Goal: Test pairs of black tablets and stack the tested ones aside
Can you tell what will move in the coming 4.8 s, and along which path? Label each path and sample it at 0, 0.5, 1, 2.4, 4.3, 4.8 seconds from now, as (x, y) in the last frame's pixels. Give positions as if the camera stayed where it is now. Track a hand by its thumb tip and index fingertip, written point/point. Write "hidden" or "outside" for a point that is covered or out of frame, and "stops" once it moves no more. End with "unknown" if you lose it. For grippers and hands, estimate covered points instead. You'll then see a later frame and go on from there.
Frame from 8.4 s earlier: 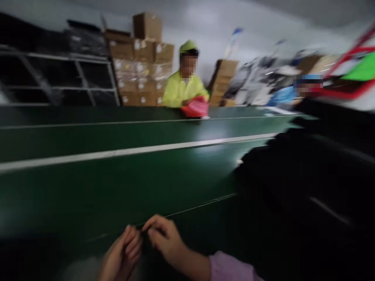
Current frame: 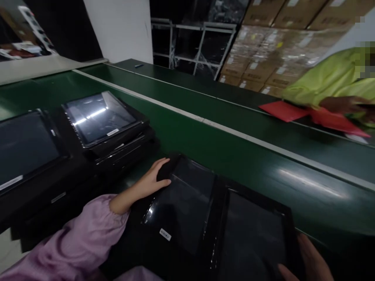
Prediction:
black foam tray holding two tablets: (216, 222) (215, 219) (227, 217) stops
left hand: (170, 180)/(169, 160) (172, 184)/(171, 159) (174, 164)/(171, 154) (184, 192)/(174, 160) (166, 168)/(149, 173) unknown

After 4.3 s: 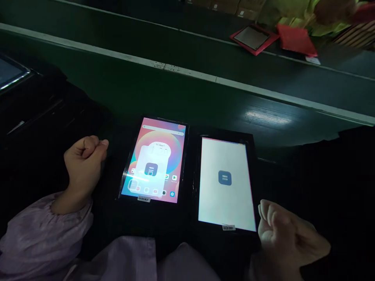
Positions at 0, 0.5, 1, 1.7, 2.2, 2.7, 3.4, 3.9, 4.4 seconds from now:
right hand: (267, 205)/(285, 242) (272, 185)/(255, 184) (248, 181)/(239, 170) (250, 182)/(240, 173) (216, 189)/(206, 179) (254, 180)/(245, 172) (248, 179)/(238, 170) (168, 158)/(168, 154) (175, 157)/(174, 159)

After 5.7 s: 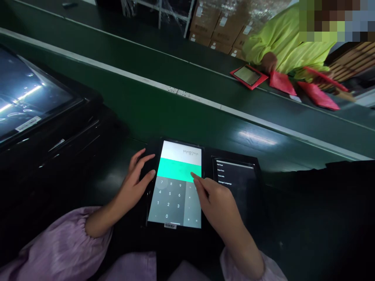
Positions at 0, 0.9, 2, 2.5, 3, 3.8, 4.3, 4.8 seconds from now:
left hand: (153, 169)/(154, 157) (162, 152)/(158, 141) (157, 150)/(158, 141) (164, 155)/(159, 141) (162, 148)/(159, 139) (161, 153)/(159, 139) (162, 157)/(160, 141) (144, 150)/(150, 150)
right hand: (197, 180)/(190, 176) (253, 180)/(238, 177) (237, 184)/(249, 207) (251, 174)/(248, 194) (255, 175)/(242, 179) (242, 184)/(251, 206) (251, 187)/(239, 193) (159, 189)/(177, 204)

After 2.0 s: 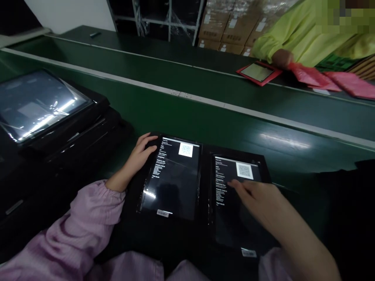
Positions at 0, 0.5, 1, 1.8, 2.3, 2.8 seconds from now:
left hand: (154, 145)/(156, 138) (160, 149)/(158, 138) (159, 144)/(158, 136) (158, 149)/(158, 137) (159, 152)/(159, 138) (143, 145)/(148, 145)
right hand: (228, 177)/(241, 201) (241, 167)/(242, 189) (246, 168)/(238, 175) (232, 177)/(242, 200) (236, 178)/(231, 187) (145, 174)/(162, 189)

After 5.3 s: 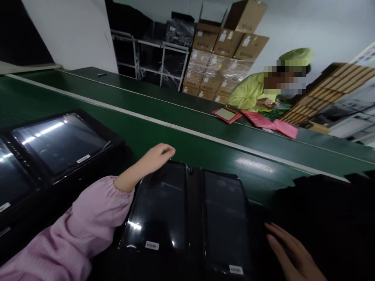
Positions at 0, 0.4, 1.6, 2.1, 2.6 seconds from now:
black foam tray holding two tablets: (196, 215) (204, 213) (216, 201) stops
left hand: (173, 151)/(174, 152) (188, 169)/(188, 165) (143, 257)/(171, 223) unknown
right hand: (262, 230)/(259, 221) (237, 194)/(241, 187) (249, 181)/(241, 173) (247, 170)/(243, 164) (252, 172)/(245, 167)

